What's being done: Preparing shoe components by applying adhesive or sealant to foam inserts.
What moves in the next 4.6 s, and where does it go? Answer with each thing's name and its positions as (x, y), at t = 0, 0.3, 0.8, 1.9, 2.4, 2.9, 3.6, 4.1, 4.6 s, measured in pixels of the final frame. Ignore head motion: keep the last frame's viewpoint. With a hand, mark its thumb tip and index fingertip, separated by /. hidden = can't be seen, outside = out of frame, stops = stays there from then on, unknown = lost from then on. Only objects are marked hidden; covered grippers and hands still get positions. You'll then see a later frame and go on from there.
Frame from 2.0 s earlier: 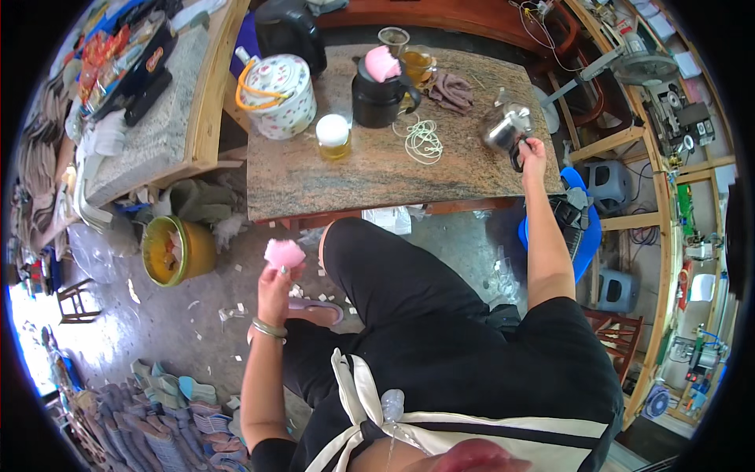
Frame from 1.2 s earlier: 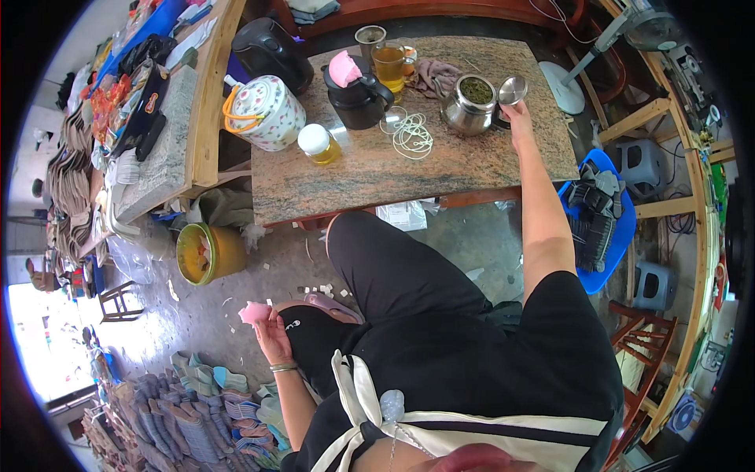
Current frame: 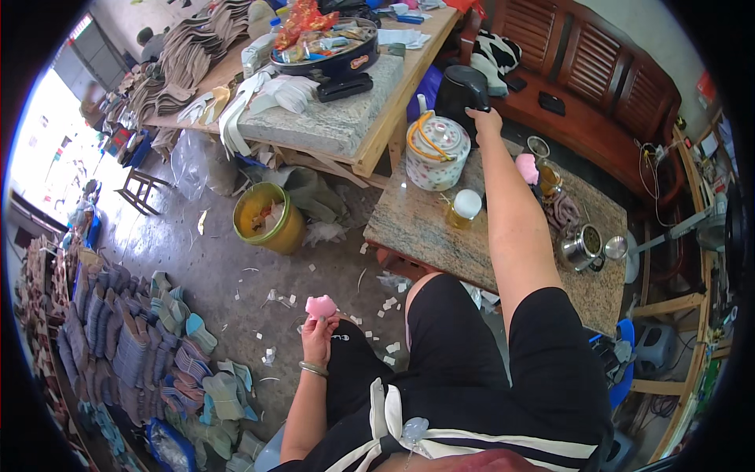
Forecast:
bitten pink steamed cake: (321, 307) (328, 305) (315, 279) (312, 279) (312, 280) (314, 280) (314, 279) (312, 279) hidden
black electric kettle: (462, 94) (481, 66) (621, 210) (624, 274) stops
left hand: (322, 315)/(324, 309) (331, 315)/(332, 307) (316, 290)/(319, 286) stops
right hand: (465, 110)/(472, 108) (499, 73)/(507, 71) (676, 177)/(675, 187) (646, 223)/(653, 236) (644, 220)/(654, 233) (646, 219)/(655, 233) (649, 221)/(655, 233) stops

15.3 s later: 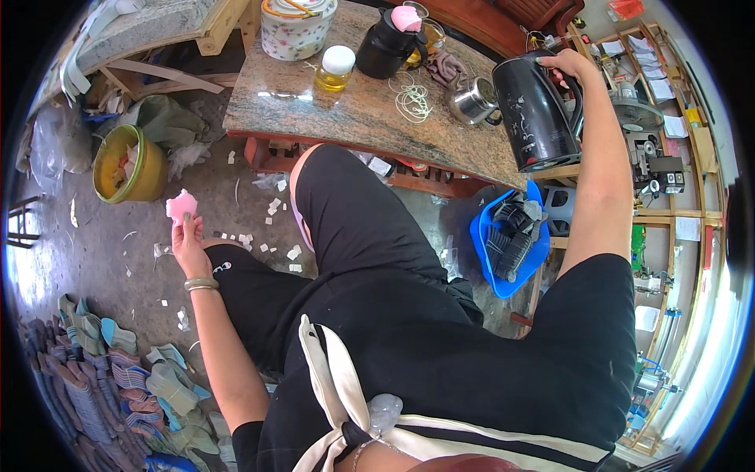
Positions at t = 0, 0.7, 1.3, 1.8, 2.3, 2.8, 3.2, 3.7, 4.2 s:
black electric kettle: (536, 112) (535, 102) (535, 106) (537, 107) (535, 107) (529, 98) (531, 97) (535, 104) (548, 20)
right hand: (539, 61)/(557, 73) (536, 52)/(549, 59) (543, 59)/(558, 71) (545, 59)/(561, 74) (538, 57)/(553, 66) (525, 45)/(541, 53) (527, 45)/(540, 52) (544, 57)/(559, 71) (593, 9)/(593, 20)

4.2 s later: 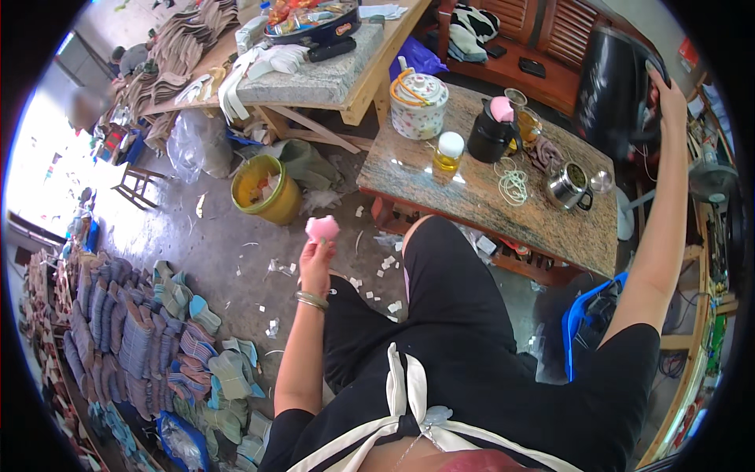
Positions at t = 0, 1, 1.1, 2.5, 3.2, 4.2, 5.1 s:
bitten pink steamed cake: (322, 228) (320, 160) (331, 180) outside outside (467, 425) (336, 249)
black electric kettle: (616, 94) (467, 76) (472, 76) (465, 75) stops
left hand: (323, 240)/(324, 234) (311, 179)/(320, 156) (325, 192)/(330, 163) unknown
right hand: (647, 69)/(651, 82) (478, 56)/(487, 57) (486, 61)/(493, 63) (370, 252)/(363, 245) (385, 258)/(379, 250) (379, 268)/(371, 262) (390, 266)/(380, 258)

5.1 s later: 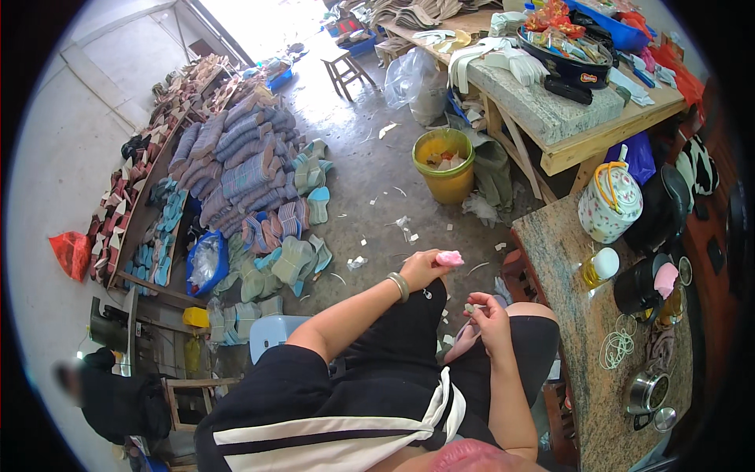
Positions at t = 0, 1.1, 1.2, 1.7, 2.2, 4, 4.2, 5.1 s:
bitten pink steamed cake: (449, 257) (446, 258) (447, 256) (446, 260) (453, 263) (609, 285) (613, 272) (604, 281)
left hand: (450, 269)/(451, 257) (447, 267)/(447, 256) (447, 268)/(447, 256) (445, 270)/(447, 256) (454, 274)/(458, 258) (597, 287)/(610, 276) (603, 278)/(613, 262) (594, 289)/(606, 271)
right hand: (471, 309)/(471, 297) (598, 259)/(625, 258) (598, 258)/(625, 259) (589, 267)/(616, 266) (581, 271)/(614, 265) (567, 282)/(588, 271) (585, 277)/(591, 268) (576, 280)/(597, 272)

